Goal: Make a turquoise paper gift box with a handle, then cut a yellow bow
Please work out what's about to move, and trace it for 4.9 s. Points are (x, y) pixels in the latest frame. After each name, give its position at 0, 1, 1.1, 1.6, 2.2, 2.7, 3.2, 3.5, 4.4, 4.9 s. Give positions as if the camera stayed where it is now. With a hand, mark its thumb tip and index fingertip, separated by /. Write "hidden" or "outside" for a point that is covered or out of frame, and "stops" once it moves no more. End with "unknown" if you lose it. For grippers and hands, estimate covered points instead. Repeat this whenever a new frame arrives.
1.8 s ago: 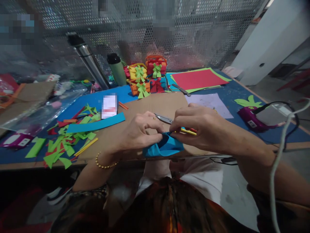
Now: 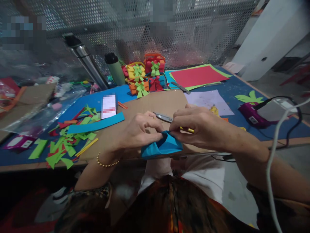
turquoise paper box: (162, 146) (167, 117) (171, 117) (167, 129) (166, 123) (172, 86) (181, 68) (181, 94) (181, 108) (173, 102)
left hand: (161, 134)/(161, 140) (160, 111)/(161, 118) (165, 112)/(162, 121) (160, 114)/(161, 115) (161, 106)/(164, 96) (176, 86)/(171, 101) (182, 83)/(169, 95) (166, 110)/(162, 116) (164, 118)/(159, 124) (161, 106)/(161, 108)
right hand: (171, 130)/(175, 138) (172, 119)/(172, 122) (176, 118)/(175, 126) (185, 118)/(183, 131) (186, 112)/(183, 123) (187, 86)/(183, 98) (184, 84)/(188, 91) (182, 106)/(186, 107) (196, 114)/(198, 120) (182, 102)/(183, 108)

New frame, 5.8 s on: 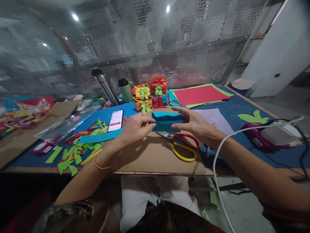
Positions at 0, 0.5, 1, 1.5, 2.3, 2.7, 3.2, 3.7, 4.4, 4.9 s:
turquoise paper box: (167, 121) (169, 122) (163, 130) (162, 132) (164, 132) (159, 130) (150, 124) (143, 120) stops
turquoise paper strip: (100, 137) (100, 137) (100, 137) (100, 137) (100, 137) (100, 137) (100, 137) (111, 135) (142, 147) (150, 160)
scissors with red and yellow handles: (178, 141) (178, 141) (178, 141) (178, 141) (178, 141) (178, 141) (178, 141) (177, 140) (177, 132) (177, 132)
left hand: (155, 124)/(157, 125) (161, 123)/(163, 119) (162, 125)/(163, 124) (162, 129)/(162, 128) (164, 129)/(163, 126) (157, 125)/(156, 119) unknown
right hand: (169, 126)/(168, 108) (174, 123)/(172, 110) (170, 130)/(168, 115) (170, 132)/(163, 122) (171, 124)/(165, 124) (175, 122)/(171, 116) (176, 139)/(174, 141) (184, 148)/(181, 142) (167, 149)/(166, 144) (172, 167)/(171, 165)

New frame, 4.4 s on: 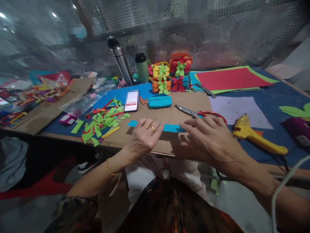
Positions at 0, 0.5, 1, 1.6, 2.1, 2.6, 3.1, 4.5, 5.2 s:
turquoise paper strip: (165, 127) (170, 142) (168, 141) (168, 141) (167, 141) (169, 142) stops
left hand: (158, 130)/(162, 126) (150, 145)/(154, 144) (148, 140)/(149, 145) (150, 141)/(148, 142) (148, 139)/(147, 142) (152, 149)/(155, 141) (158, 158)/(163, 144) (145, 153)/(157, 142) (154, 146)/(159, 142)
right hand: (187, 134)/(185, 129) (191, 152)/(187, 150) (189, 146)/(190, 152) (191, 146)/(193, 151) (194, 146)/(194, 151) (194, 151)/(191, 156) (181, 160)/(178, 147) (190, 158)/(193, 147) (191, 150)/(190, 155)

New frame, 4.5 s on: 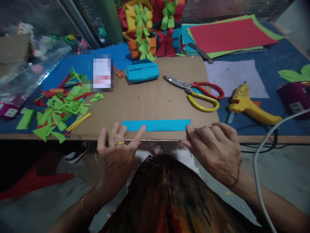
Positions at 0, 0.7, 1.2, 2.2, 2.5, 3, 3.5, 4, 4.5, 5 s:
left hand: (131, 140)/(144, 126) (139, 132)/(145, 126) (145, 132)/(150, 127) (141, 119)/(145, 123) (145, 124)/(148, 127) (153, 129)/(169, 119) (155, 130)/(168, 120) (140, 132)/(143, 121) (128, 137)/(131, 123) (139, 129)/(145, 119)
right hand: (181, 139)/(185, 126) (184, 131)/(181, 136) (179, 133)/(180, 135) (179, 119)/(181, 125) (180, 120)/(180, 124) (187, 121)/(186, 125) (177, 138)/(175, 125) (166, 143)/(164, 125) (168, 142)/(164, 126) (162, 141)/(165, 125)

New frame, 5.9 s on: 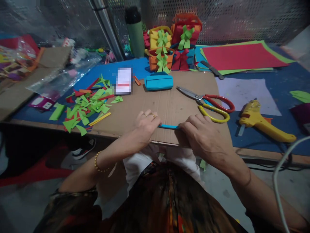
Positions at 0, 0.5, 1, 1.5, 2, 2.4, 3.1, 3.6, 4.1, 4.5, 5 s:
turquoise paper strip: (169, 126) (168, 126) (169, 126) (169, 127) (166, 126) (168, 126) (168, 126) (167, 126) (170, 127) (166, 127) (185, 142)
left hand: (157, 123)/(158, 127) (156, 118)/(159, 123) (161, 136)/(171, 124) (160, 134)/(171, 124) (163, 136)/(170, 124) (153, 138)/(157, 124) (154, 137)/(155, 124) (181, 156)/(170, 125) (179, 151)/(169, 124) (174, 143)/(170, 123) (177, 142)/(184, 138)
right hand: (183, 129)/(182, 132) (182, 123)/(182, 128) (177, 142)/(179, 127) (186, 148)/(193, 131) (170, 143)/(173, 125) (170, 147)/(174, 127) (173, 143)/(173, 125) (176, 142)/(173, 126) (192, 152)/(192, 135) (178, 148)/(179, 131) (210, 153)/(193, 146)

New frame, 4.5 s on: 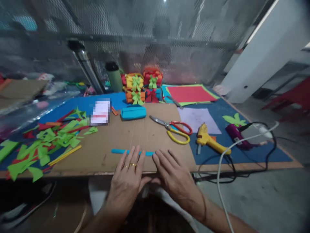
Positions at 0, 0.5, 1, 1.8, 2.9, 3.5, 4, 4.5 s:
turquoise paper strip: (143, 153) (158, 168) (163, 145) (166, 151) (159, 150) (147, 152) (152, 156) (156, 148)
left hand: (151, 170)/(146, 149) (152, 168)/(158, 163) (163, 154)/(157, 162) (125, 155)/(123, 160) (152, 163)/(149, 170) (138, 157)/(130, 173) (150, 158)/(150, 151) (144, 156)/(138, 163)
right hand: (155, 174)/(155, 156) (177, 175)/(165, 171) (170, 139)/(168, 148) (177, 128)/(182, 143) (173, 130)/(177, 142) (160, 152)/(165, 158) (163, 157)/(171, 161) (172, 139)/(175, 144)

